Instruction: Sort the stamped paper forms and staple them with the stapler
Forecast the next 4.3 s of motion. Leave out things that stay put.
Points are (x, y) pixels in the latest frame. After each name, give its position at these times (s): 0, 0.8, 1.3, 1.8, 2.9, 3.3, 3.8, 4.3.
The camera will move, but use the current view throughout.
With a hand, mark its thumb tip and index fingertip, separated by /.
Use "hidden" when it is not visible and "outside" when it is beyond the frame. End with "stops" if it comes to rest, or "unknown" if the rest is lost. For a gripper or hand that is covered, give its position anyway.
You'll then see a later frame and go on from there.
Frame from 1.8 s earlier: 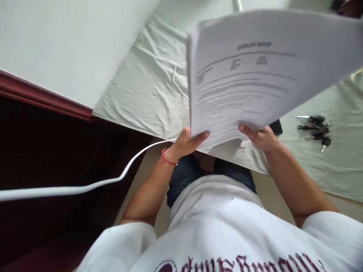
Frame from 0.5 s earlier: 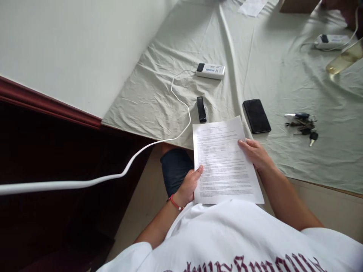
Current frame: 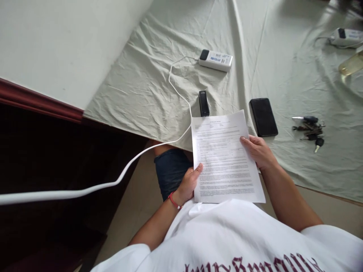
stack of printed paper forms: (225, 159) (223, 155) (224, 154) (222, 156) (220, 153) stops
left hand: (204, 163)/(211, 165) (203, 157)/(210, 165) (203, 157)/(210, 163) (203, 156)/(209, 162) (202, 160)/(208, 165) stops
right hand: (238, 137)/(234, 140) (213, 89)/(212, 79) (194, 96)/(191, 93) (191, 93)/(190, 93) (254, 121)/(272, 108) (255, 121)/(271, 111) (255, 120)/(270, 111) (255, 119)/(274, 106)

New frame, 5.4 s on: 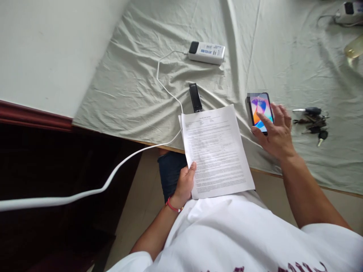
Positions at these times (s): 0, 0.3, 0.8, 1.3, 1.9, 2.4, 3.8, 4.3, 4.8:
left hand: (197, 162)/(204, 165) (197, 162)/(203, 165) (197, 162)/(204, 165) (197, 162)/(203, 166) (195, 161)/(201, 163) (194, 162)/(201, 163) (195, 162)/(201, 164) (190, 163)/(197, 163) (190, 166)/(198, 167)
right hand: (254, 128)/(256, 114) (252, 128)/(250, 120) (254, 129)/(255, 120) (280, 120)/(274, 124) (267, 123)/(265, 119) (259, 123)/(257, 116) (260, 123)/(256, 117) (239, 139)/(237, 126) (224, 145)/(220, 143)

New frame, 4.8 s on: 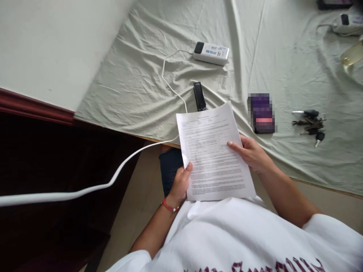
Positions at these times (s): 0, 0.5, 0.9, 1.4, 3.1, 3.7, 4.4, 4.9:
stack of printed paper forms: (214, 153) (229, 137) (215, 144) (244, 143) (216, 129) (218, 122) (223, 123) (235, 113)
left hand: (193, 162)/(200, 164) (200, 174)/(204, 177) (191, 169)/(196, 172) (191, 160)/(197, 163) (184, 171)/(184, 167) (180, 176)/(181, 174) (178, 174)/(179, 172) unknown
right hand: (228, 142)/(222, 140) (249, 139)/(244, 135) (231, 137)/(228, 138) (261, 140)/(257, 141) (236, 115)/(241, 124) (243, 112)/(242, 112) (249, 111)/(251, 108) (267, 104)/(271, 99)

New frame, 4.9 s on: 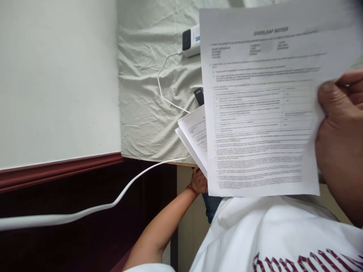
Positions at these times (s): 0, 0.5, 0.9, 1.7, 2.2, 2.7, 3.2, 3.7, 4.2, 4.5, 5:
stack of printed paper forms: (258, 113) (258, 111) (241, 138) (239, 144) (237, 144) (237, 143) (237, 140) (237, 138) (239, 136) (238, 137) (237, 140)
right hand: (318, 87)/(328, 74) (347, 79)/(352, 57) (276, 112)/(279, 108) (258, 123)/(263, 127) (261, 122)/(264, 125) (258, 123)/(263, 127) (263, 119)/(268, 123) (268, 118)/(267, 114) (272, 115)/(271, 113) (269, 117)/(268, 117) (266, 119)/(268, 120)

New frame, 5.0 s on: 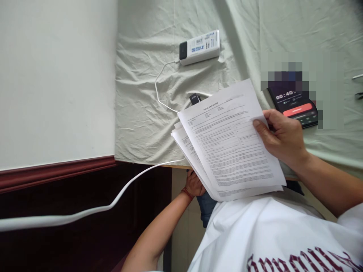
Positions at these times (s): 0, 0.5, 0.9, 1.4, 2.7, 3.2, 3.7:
stack of printed paper forms: (229, 142) (229, 143) (228, 146) (226, 150) (226, 149) (225, 153) (230, 157)
left hand: (204, 183)/(204, 183) (204, 183)/(204, 183) (204, 183)/(204, 183) (204, 183)/(204, 182) (206, 183)/(207, 181) (191, 176)/(198, 172) (200, 174)/(204, 169)
right hand: (254, 123)/(256, 124) (252, 124)/(256, 127) (249, 127)/(252, 130) (248, 129)/(241, 116) (250, 125)/(250, 129) (248, 126)/(249, 121) (251, 123)/(262, 132)

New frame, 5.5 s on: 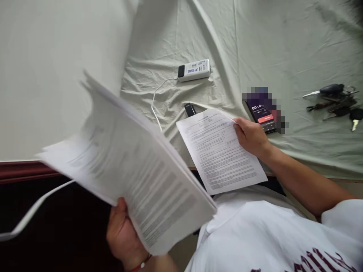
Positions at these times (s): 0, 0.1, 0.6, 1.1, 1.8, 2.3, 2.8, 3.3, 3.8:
stack of printed paper forms: (136, 166) (171, 170) (219, 154) (218, 156) (224, 159) (227, 165) (234, 174) (228, 167) (229, 169)
left hand: (128, 194)/(130, 187) (146, 185)/(147, 178) (196, 169)/(198, 169) (197, 170)/(193, 166) (211, 172)/(208, 165) (204, 169)/(206, 163) (209, 165)/(208, 159) (209, 168)/(208, 159) (211, 170)/(210, 159)
right hand: (234, 125)/(230, 127) (233, 127)/(230, 129) (233, 121)/(234, 130) (228, 132)/(223, 131) (231, 127)/(227, 112) (203, 125)/(206, 124) (205, 127)/(210, 131) (206, 123)/(208, 128) (200, 123)/(205, 130)

